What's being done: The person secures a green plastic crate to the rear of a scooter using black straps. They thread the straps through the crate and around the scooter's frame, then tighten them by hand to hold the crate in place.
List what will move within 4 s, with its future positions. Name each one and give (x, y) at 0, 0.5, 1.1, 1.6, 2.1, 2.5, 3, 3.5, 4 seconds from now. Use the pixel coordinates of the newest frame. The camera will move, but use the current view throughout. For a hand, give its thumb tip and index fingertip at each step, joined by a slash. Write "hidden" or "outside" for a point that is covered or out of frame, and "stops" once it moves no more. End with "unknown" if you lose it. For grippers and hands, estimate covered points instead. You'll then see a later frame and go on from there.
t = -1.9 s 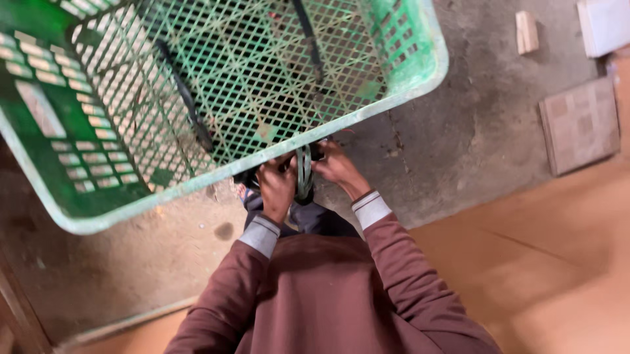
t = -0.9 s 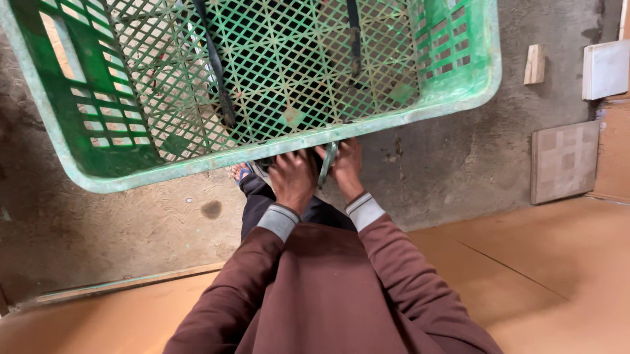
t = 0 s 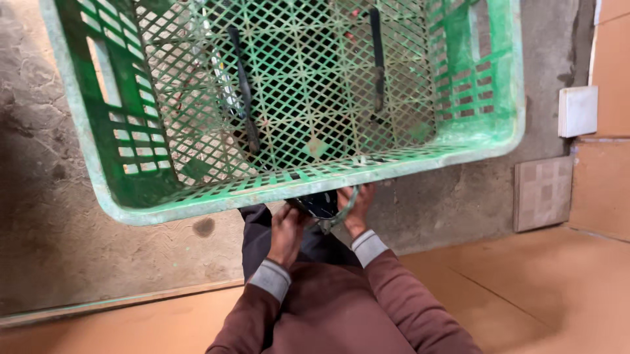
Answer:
gray-green cord: (345, 209) (350, 203) (349, 207) (368, 224) (376, 186) (371, 178) (371, 186) (377, 182) (359, 171)
left hand: (297, 208)/(305, 205) (290, 180)/(312, 167) (304, 184)/(321, 176) (325, 192)/(353, 185) (331, 222)/(328, 223) (381, 239)/(378, 237) (396, 218)/(385, 221) (394, 186)/(384, 190) (396, 204)/(394, 196)
right hand: (334, 182)/(335, 174) (336, 176)/(343, 169) (343, 181)/(344, 176) (375, 205)/(365, 208) (378, 183)/(376, 177) (373, 172)/(372, 170) (371, 179)/(372, 182) (365, 184)/(360, 175) (353, 191)/(351, 193)

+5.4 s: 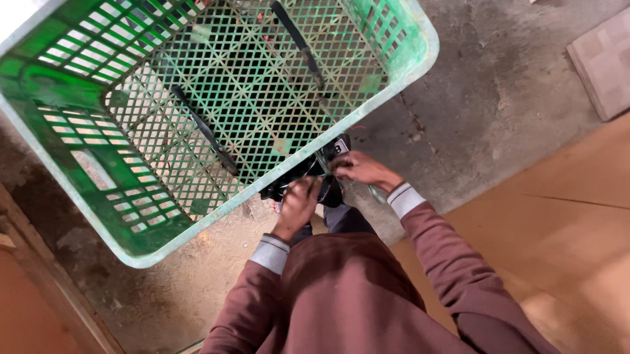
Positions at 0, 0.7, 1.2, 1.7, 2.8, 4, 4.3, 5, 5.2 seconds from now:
gray-green cord: (328, 170) (331, 166) (322, 167) (327, 167) (337, 164) (322, 173) (321, 172) (315, 167) (316, 168)
left hand: (313, 185)/(317, 174) (337, 175)/(329, 187) (314, 169)/(312, 164) (313, 180)/(312, 193) (329, 166)/(330, 155) (327, 173)/(325, 172) (326, 173)/(324, 168) (306, 166)/(293, 165) (315, 163)/(299, 160)
right hand: (338, 171)/(331, 170) (338, 162)/(335, 162) (336, 166)/(331, 163) (346, 170)/(344, 175) (344, 165)/(345, 180) (341, 172)/(341, 156) (335, 172)/(335, 161) (337, 177)/(336, 174) (336, 177)/(336, 173)

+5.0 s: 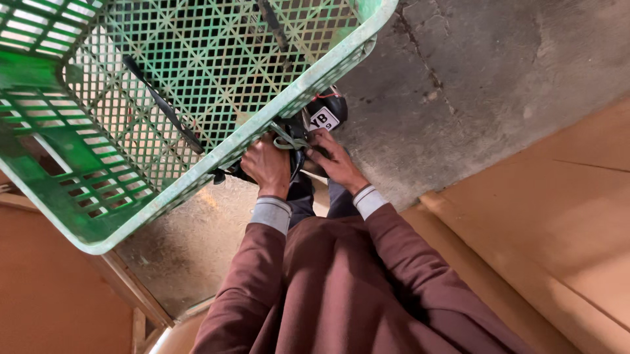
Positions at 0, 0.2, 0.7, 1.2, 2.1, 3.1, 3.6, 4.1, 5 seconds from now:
gray-green cord: (287, 142) (287, 143) (286, 143) (289, 139) (307, 135) (313, 140) (303, 138) (303, 145) (310, 129)
left hand: (280, 140)/(266, 138) (287, 137)/(270, 134) (277, 142)/(269, 136) (277, 146)/(265, 140) (277, 137)/(271, 139) (287, 148)/(291, 136) (299, 141)/(297, 134) (297, 160)/(287, 156) (282, 142)/(278, 151)
right hand: (308, 154)/(309, 149) (309, 153)/(310, 148) (310, 151)/(311, 147) (309, 149)/(310, 146) (320, 150)/(321, 147) (325, 145)/(323, 150) (311, 143)/(318, 148) (311, 147)/(315, 143) (315, 108)/(315, 115)

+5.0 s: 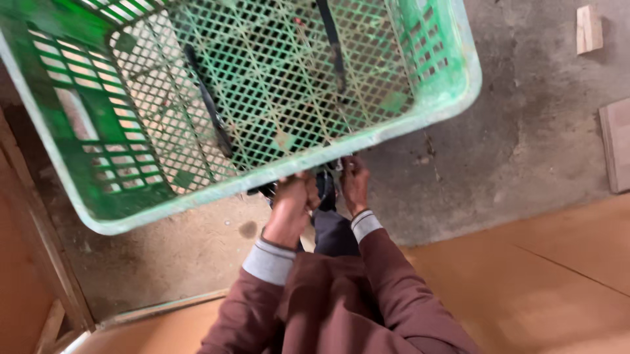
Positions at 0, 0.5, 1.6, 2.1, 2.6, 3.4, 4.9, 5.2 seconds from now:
gray-green cord: (335, 169) (333, 172) (356, 171) (355, 174) (360, 172) (348, 179) (340, 174) (341, 177)
left hand: (308, 173)/(303, 181) (312, 172)/(311, 183) (328, 173)/(336, 156) (339, 181)/(333, 176) (336, 187)/(334, 182) (333, 180)/(340, 172) (327, 182)/(327, 166) (315, 180)/(328, 173)
right hand: (343, 152)/(339, 157) (354, 165)/(344, 178) (339, 171)/(332, 181) (344, 178)/(332, 175) (347, 177)/(340, 186) (340, 178)/(335, 184) (340, 182)/(335, 181) (339, 183)/(344, 182)

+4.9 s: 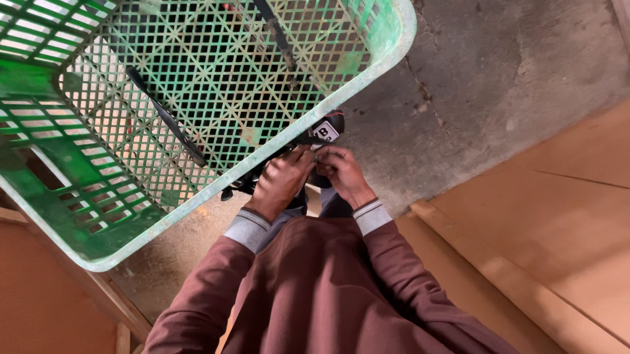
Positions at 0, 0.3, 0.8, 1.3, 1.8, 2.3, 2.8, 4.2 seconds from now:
gray-green cord: (316, 150) (317, 153) (317, 156) (315, 163) (320, 159) (324, 158) (320, 171) (320, 171)
left hand: (308, 162)/(303, 145) (295, 163)/(305, 152) (299, 165)/(302, 154) (315, 166)/(318, 176) (314, 152)/(312, 164) (309, 146)/(310, 150) (311, 170)/(308, 182) (9, 292)/(24, 293)
right hand: (322, 157)/(317, 158) (321, 158)/(326, 156) (328, 142)/(337, 142) (328, 174)/(324, 172) (324, 169)/(325, 168) (325, 172)/(326, 174) (358, 202)/(368, 204) (181, 231)/(190, 220)

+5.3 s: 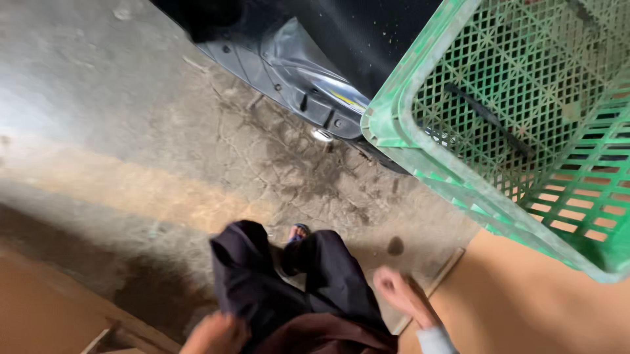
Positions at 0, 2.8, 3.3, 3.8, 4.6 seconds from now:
black rubber strap: (487, 118) (407, 131) (393, 130) (373, 138) (376, 125)
left hand: (249, 331)/(239, 333) (405, 133)/(414, 126) (399, 137)/(413, 140) (390, 144)/(403, 142) (347, 139)/(347, 143)
right hand: (378, 283)/(380, 280) (391, 133)/(390, 129) (369, 140)/(369, 140) (353, 145)/(350, 144) (326, 145)/(320, 140)

